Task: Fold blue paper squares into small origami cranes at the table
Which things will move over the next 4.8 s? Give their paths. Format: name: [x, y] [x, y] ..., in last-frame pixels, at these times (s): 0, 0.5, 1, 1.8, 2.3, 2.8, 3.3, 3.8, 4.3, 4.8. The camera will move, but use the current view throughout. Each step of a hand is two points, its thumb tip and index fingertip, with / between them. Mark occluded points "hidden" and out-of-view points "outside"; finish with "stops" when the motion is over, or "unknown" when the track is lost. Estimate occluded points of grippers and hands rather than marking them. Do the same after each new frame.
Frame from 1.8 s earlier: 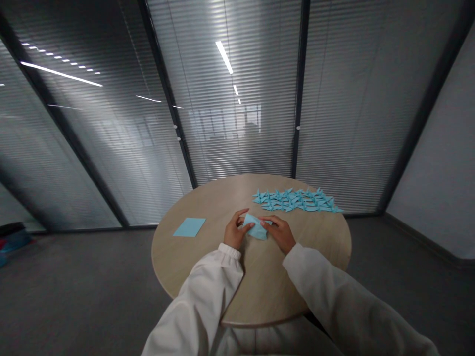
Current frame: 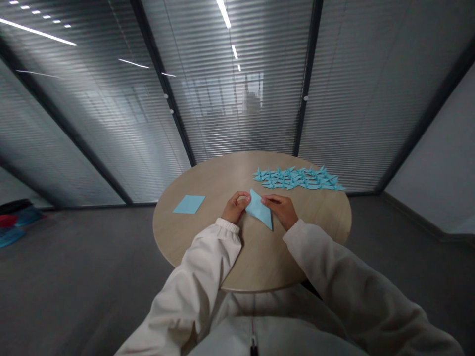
blue origami paper: [259, 209] [265, 206] [258, 200] [258, 214] [255, 216] [255, 214] [256, 213] [255, 211] [249, 205] [258, 196]
left hand: [251, 199]/[249, 197] [258, 203]/[257, 195] [257, 204]/[254, 195] [254, 200]/[254, 200] [252, 198]/[252, 198] [248, 194]/[251, 197] [247, 196]/[250, 194] [247, 196]/[247, 198] [241, 191]/[238, 197] [252, 199]/[251, 190]
right hand: [263, 200]/[261, 198] [266, 196]/[265, 194] [267, 195]/[265, 190] [264, 199]/[260, 198] [260, 204]/[260, 205] [261, 203]/[262, 203] [262, 202]/[262, 202] [261, 201]/[257, 202] [256, 207]/[255, 197] [268, 194]/[266, 192]

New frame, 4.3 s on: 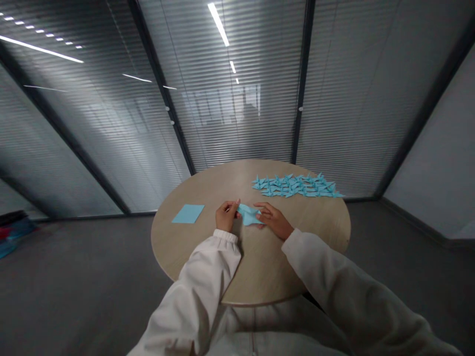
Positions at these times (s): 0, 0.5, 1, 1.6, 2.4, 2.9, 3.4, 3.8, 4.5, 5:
blue origami paper: [249, 215] [257, 205] [255, 202] [253, 203] [259, 199] [256, 201] [258, 200] [257, 202] stops
left hand: [240, 201]/[238, 207] [252, 208]/[251, 199] [247, 206]/[245, 199] [248, 209]/[246, 204] [250, 207]/[250, 203] [250, 208]/[248, 207] [252, 210]/[248, 193] [251, 209]/[250, 199] [248, 208]/[246, 206] [246, 206]/[248, 206]
right hand: [256, 217]/[254, 206] [268, 203]/[266, 200] [265, 205]/[264, 199] [264, 209]/[261, 205] [269, 202]/[269, 201] [265, 205]/[265, 205] [267, 201]/[267, 206] [267, 202]/[266, 205] stops

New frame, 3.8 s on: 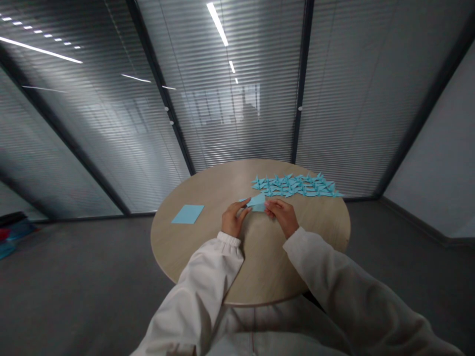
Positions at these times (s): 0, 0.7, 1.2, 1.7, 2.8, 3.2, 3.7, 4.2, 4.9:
right hand: [267, 203]/[266, 205] [266, 205]/[265, 205] [265, 206]/[264, 205] [264, 206]/[264, 206] [269, 204]/[265, 198] [265, 205]/[263, 201] [266, 205]/[263, 202] [262, 209]/[262, 200] [261, 210]/[257, 207]

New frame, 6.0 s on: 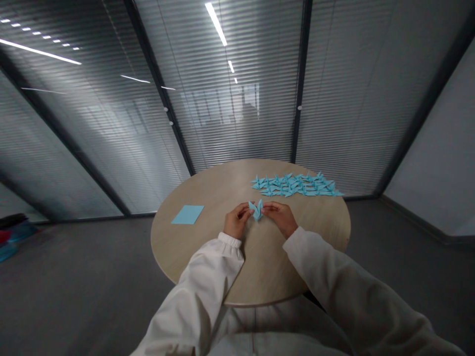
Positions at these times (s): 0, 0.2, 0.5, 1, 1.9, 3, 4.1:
left hand: [254, 211]/[254, 204] [254, 211]/[255, 206] [252, 209]/[255, 211] [249, 207]/[251, 211] [241, 203]/[242, 205] [254, 211]/[251, 207] [254, 210]/[257, 205]

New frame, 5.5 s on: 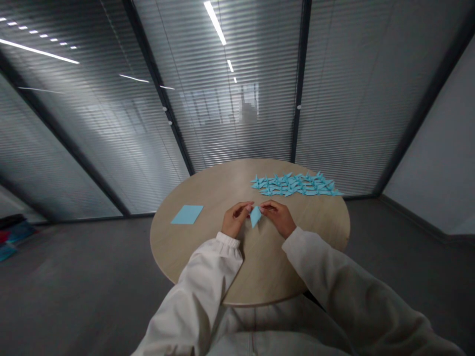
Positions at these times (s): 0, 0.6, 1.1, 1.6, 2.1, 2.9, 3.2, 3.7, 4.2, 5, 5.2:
left hand: [252, 208]/[253, 205] [254, 211]/[252, 205] [262, 220]/[257, 204] [257, 215]/[252, 198] [255, 213]/[253, 204] [254, 210]/[252, 208] [250, 208]/[252, 203] [254, 212]/[253, 205] stops

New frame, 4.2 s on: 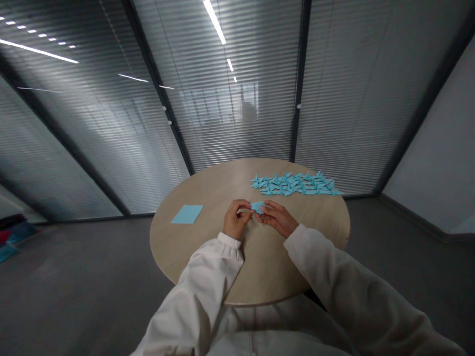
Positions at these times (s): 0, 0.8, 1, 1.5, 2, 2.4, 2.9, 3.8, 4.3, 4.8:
left hand: [254, 212]/[251, 208] [255, 212]/[254, 209] [254, 211]/[255, 209] [251, 209]/[252, 208] [250, 207]/[244, 199] [249, 207]/[245, 201] [254, 209]/[255, 205] [258, 211]/[258, 210] [255, 211]/[255, 205] [256, 212]/[252, 209]

